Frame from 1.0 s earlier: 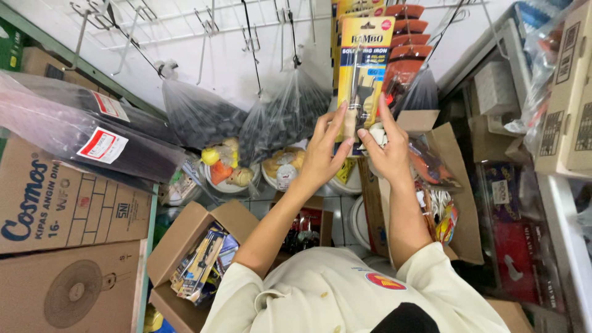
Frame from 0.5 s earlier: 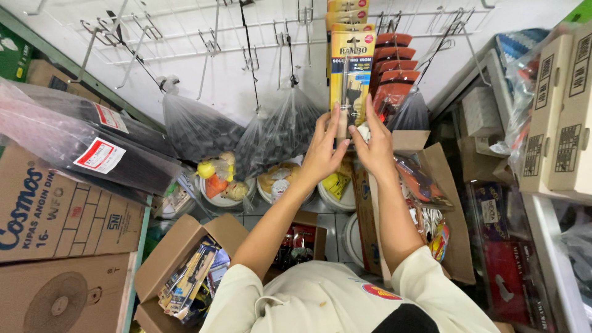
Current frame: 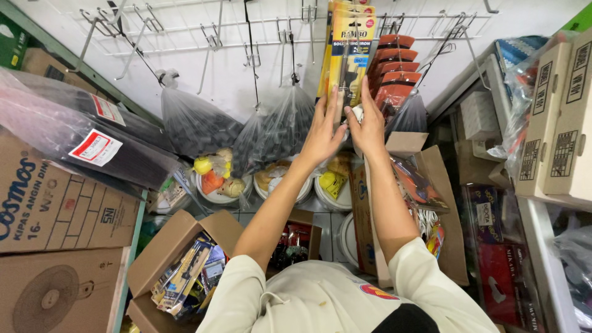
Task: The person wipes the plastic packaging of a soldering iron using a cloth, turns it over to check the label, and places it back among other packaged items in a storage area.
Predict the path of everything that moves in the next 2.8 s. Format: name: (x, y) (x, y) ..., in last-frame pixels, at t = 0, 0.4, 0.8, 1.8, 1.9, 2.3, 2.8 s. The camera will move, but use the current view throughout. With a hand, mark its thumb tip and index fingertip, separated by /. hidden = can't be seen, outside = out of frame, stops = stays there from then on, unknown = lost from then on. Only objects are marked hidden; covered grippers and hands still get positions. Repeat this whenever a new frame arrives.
crumpled white cloth: (356, 114) (359, 145) (306, 192) (180, 306) (176, 314) (178, 317) (157, 319)
left hand: (344, 126)/(332, 87) (342, 159)/(331, 124) (304, 197)/(302, 174) (178, 315)/(171, 305) (179, 329)/(169, 313) outside/(143, 324) (131, 313)/(120, 286)
right hand: (347, 108)/(367, 74) (352, 136)/(356, 121) (310, 201)/(302, 179) (190, 289)/(180, 279) (183, 300)/(180, 286) (182, 301)/(178, 298) (158, 294)/(157, 297)

